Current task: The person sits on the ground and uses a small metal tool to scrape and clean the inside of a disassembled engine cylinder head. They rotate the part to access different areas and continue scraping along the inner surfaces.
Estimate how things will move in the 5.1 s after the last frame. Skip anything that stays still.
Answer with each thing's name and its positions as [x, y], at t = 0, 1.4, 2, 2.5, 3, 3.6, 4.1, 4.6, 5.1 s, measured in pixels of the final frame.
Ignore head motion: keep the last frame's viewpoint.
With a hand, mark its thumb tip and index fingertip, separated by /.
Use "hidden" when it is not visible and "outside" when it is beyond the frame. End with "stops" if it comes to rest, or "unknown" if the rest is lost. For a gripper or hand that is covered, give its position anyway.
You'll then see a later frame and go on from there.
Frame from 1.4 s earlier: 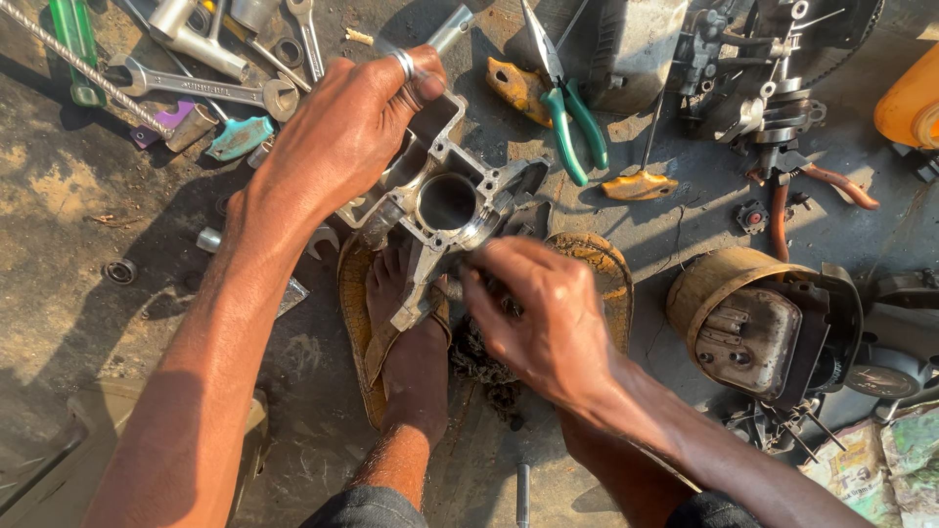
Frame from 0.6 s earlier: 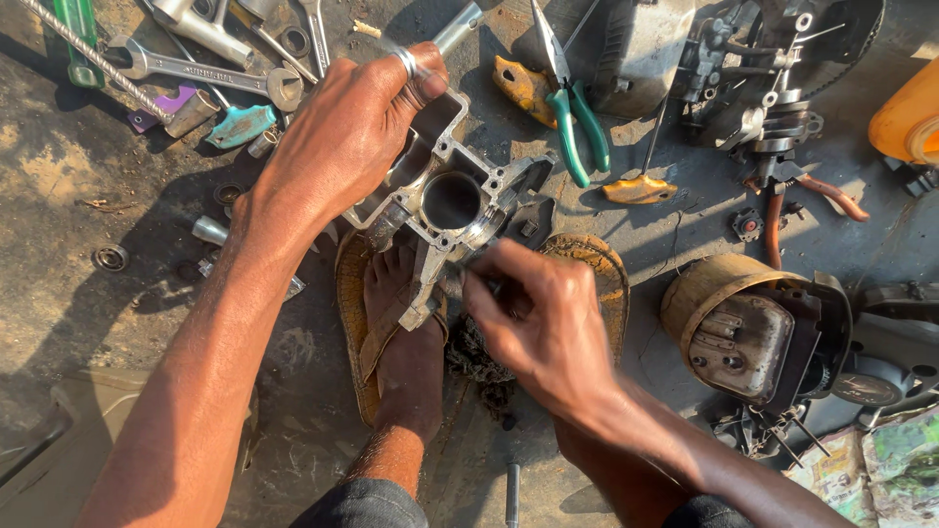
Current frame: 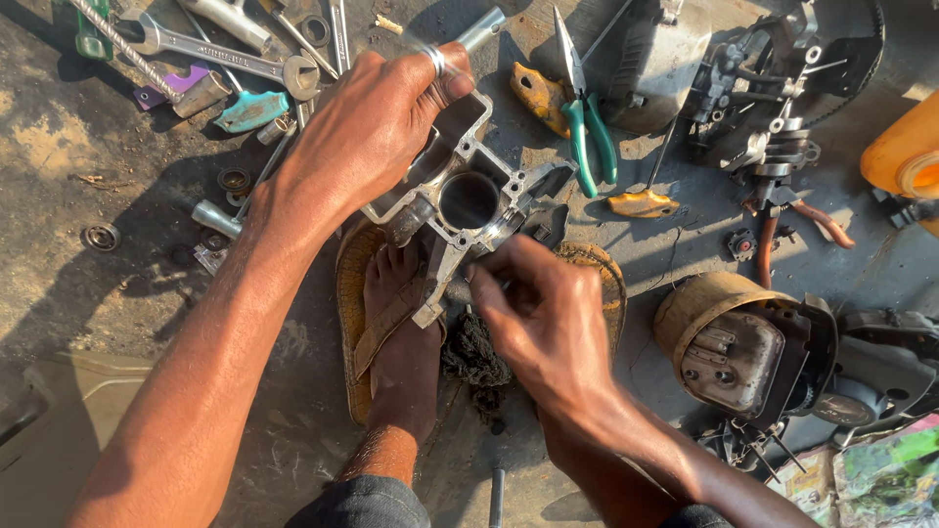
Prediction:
small metal scraping tool: [467, 265] [468, 271] [468, 261] [467, 278] [506, 259] [538, 349] [548, 340] [558, 330] [567, 320]
left hand: [455, 90]/[465, 70] [450, 91]/[459, 68] [452, 83]/[458, 55] [445, 90]/[451, 66] [449, 88]/[453, 55] [447, 87]/[457, 59] [455, 77]/[464, 49] [453, 87]/[462, 55] [458, 81]/[468, 47]
right hand: [479, 280]/[485, 281] [485, 287]/[491, 288] [480, 278]/[485, 277] [483, 285]/[489, 285] [518, 277]/[522, 284] [555, 366]/[556, 357] [541, 371]/[517, 362] [566, 381]/[538, 353] [603, 333]/[569, 335]

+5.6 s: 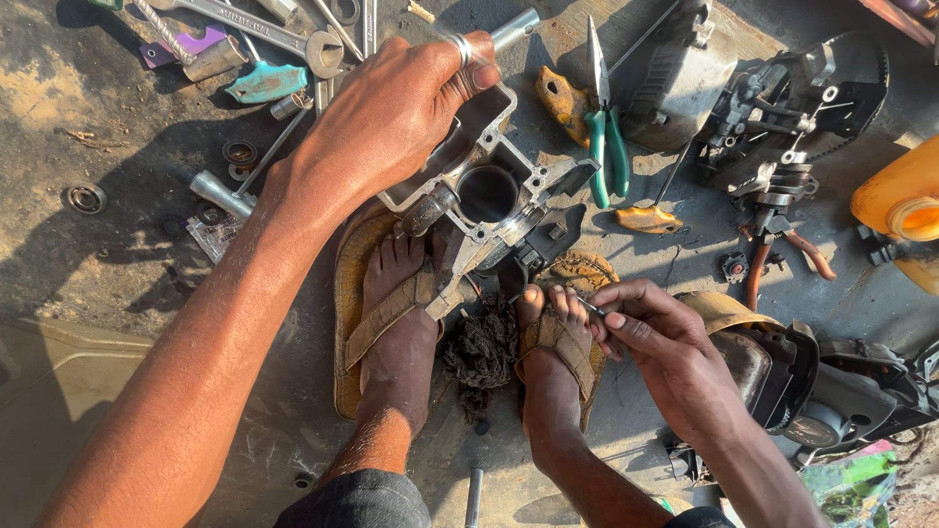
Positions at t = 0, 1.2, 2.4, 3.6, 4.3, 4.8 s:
metal engine cylinder head: [484, 195] [497, 205] [513, 225] stops
small metal scraping tool: [593, 308] [588, 265] [602, 296] [588, 301] [576, 296] [597, 263]
left hand: [469, 91]/[484, 63] [492, 88]/[504, 62] [508, 116]/[530, 69] [501, 120]/[533, 69] [504, 117]/[528, 75] [505, 119]/[530, 79]
right hand: [614, 317]/[594, 303] [597, 286]/[595, 269] [600, 300]/[598, 292] [591, 309]/[582, 299] [592, 304]/[588, 289] [608, 289]/[604, 274]

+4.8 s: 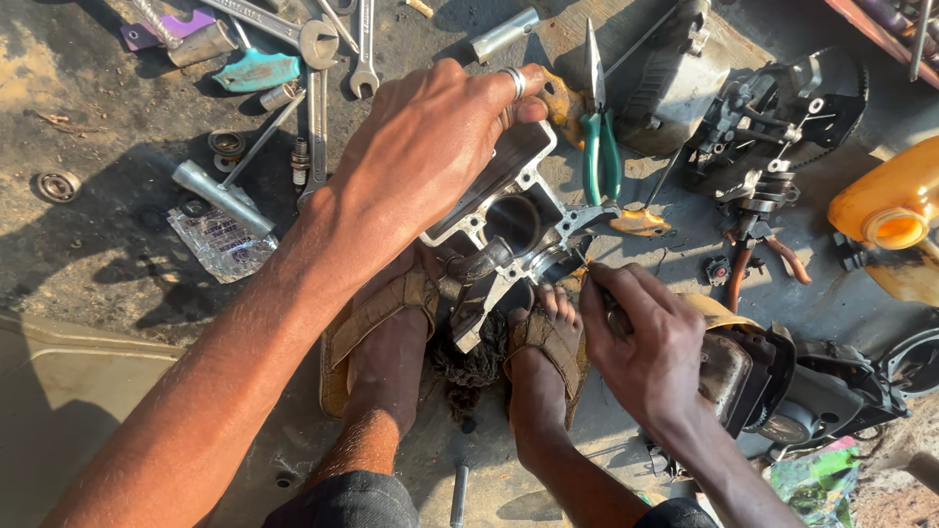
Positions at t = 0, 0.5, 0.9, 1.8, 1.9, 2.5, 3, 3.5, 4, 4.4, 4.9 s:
small metal scraping tool: [587, 264] [594, 263] [572, 256] [594, 249] [589, 254] [596, 252] [598, 250] [583, 243] [581, 247] [569, 279] [565, 274]
left hand: [501, 118]/[528, 80] [501, 116]/[524, 75] [504, 115]/[531, 73] [505, 110]/[528, 72] [509, 111]/[533, 72] [509, 111]/[531, 69] [501, 114]/[527, 73] [507, 113]/[536, 74] [509, 110]/[537, 70] [518, 108]/[547, 70] [509, 111]/[535, 83]
right hand: [598, 289]/[594, 275] [596, 282]/[595, 269] [591, 273]/[586, 258] [602, 264]/[598, 252] [599, 272]/[591, 252] [607, 265]/[603, 248] [610, 262]/[605, 251] [591, 269]/[584, 254] [589, 273]/[583, 259] [585, 300]/[572, 281] [583, 297]/[574, 284]

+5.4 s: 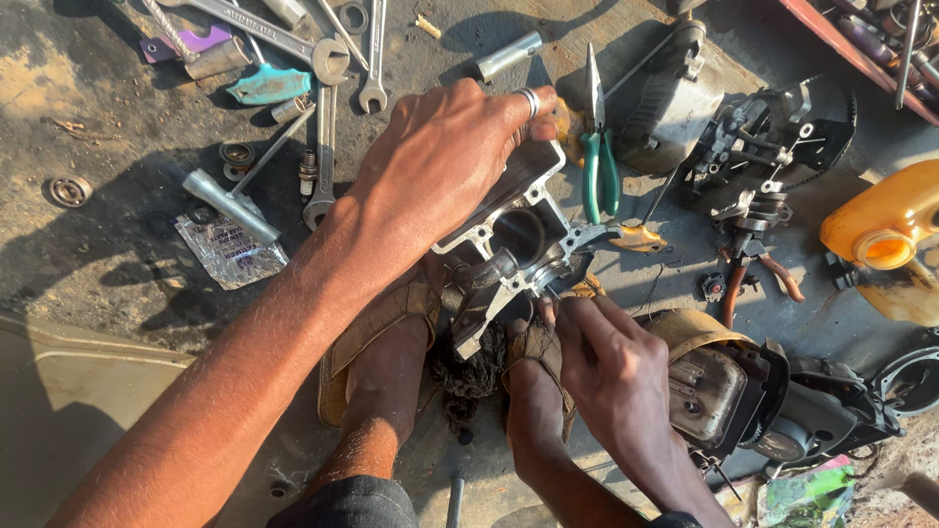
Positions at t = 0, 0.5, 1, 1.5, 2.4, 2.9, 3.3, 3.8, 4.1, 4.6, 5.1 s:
metal engine cylinder head: [515, 239] [519, 241] [512, 230] [512, 234] [526, 230] [536, 239] [552, 259] [547, 258] [558, 248] [569, 284] [571, 290]
small metal scraping tool: [553, 295] [549, 300] [608, 280] [670, 259] stops
dark greasy rag: [465, 374] [465, 374] [463, 381] [583, 319] [598, 279] [589, 293] [616, 343] [609, 311] [626, 288] [627, 299] [592, 342]
left hand: [519, 128]/[547, 94] [522, 129]/[549, 99] [503, 124]/[523, 83] [504, 130]/[525, 89] [529, 110]/[562, 91] [541, 121]/[564, 102] [597, 157]/[603, 140] [582, 148]/[615, 122] [572, 135]/[605, 111] [613, 190]/[596, 190] [578, 205]/[569, 185]
right hand: [574, 309]/[569, 305] [577, 328]/[570, 317] [480, 388]/[484, 365] [606, 305]/[619, 285] [596, 307]/[568, 266] [611, 302]/[603, 271] [646, 331]/[642, 318] [579, 320]/[592, 297] [596, 304]/[606, 284] [592, 318]/[585, 308] [568, 331]/[571, 304]

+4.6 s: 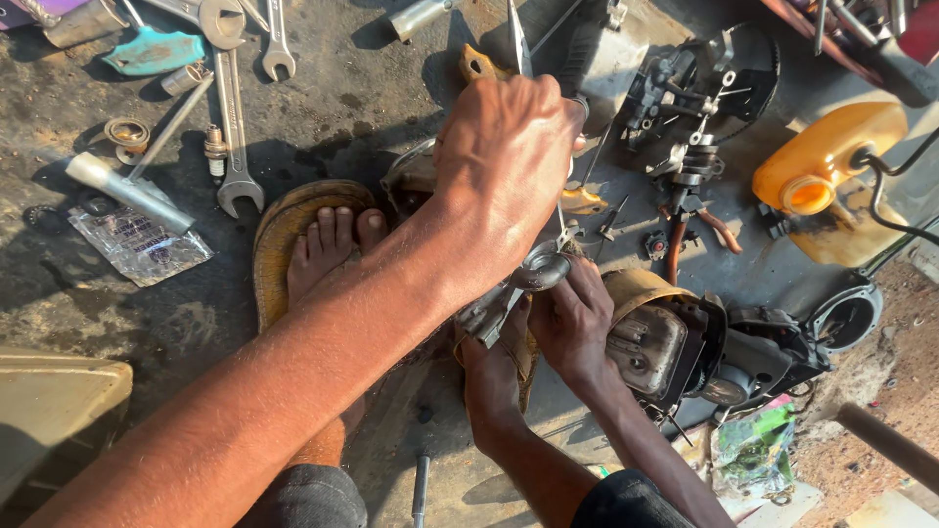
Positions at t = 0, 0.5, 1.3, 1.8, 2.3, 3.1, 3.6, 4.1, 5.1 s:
metal engine cylinder head: [514, 252] [516, 257] [517, 254] [512, 253] [515, 250] hidden hidden hidden [488, 247]
dark greasy rag: [565, 261] [534, 307] [528, 298] [536, 291] [574, 269] hidden hidden hidden [513, 249]
left hand: [550, 153]/[533, 153] [517, 170]/[505, 150] [521, 139]/[507, 143] [505, 161]/[497, 142] [524, 149]/[518, 146] [548, 102]/[542, 101] [557, 67]/[565, 59] [541, 131]/[566, 112] [496, 145]/[516, 118]
right hand: [541, 285]/[532, 275] [519, 300]/[519, 272] [505, 307]/[501, 281] [505, 304]/[504, 279] [564, 281]/[567, 265] unknown

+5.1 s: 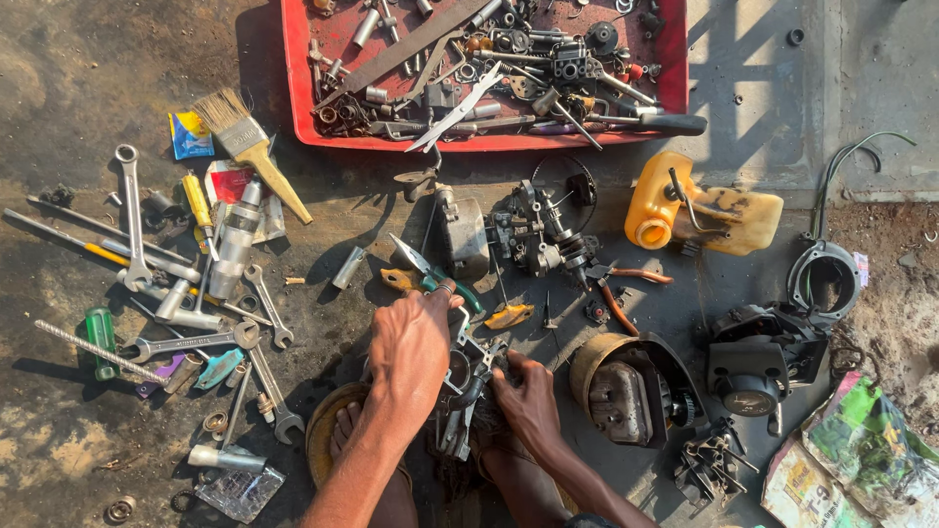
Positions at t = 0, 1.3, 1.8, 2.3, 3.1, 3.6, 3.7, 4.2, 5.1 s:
metal engine cylinder head: [467, 378] hidden hidden hidden [389, 351] [379, 326] [378, 327] [362, 332] [338, 341]
dark greasy rag: [499, 367] hidden hidden hidden [485, 368] [446, 433] [446, 433] [446, 433] [458, 411]

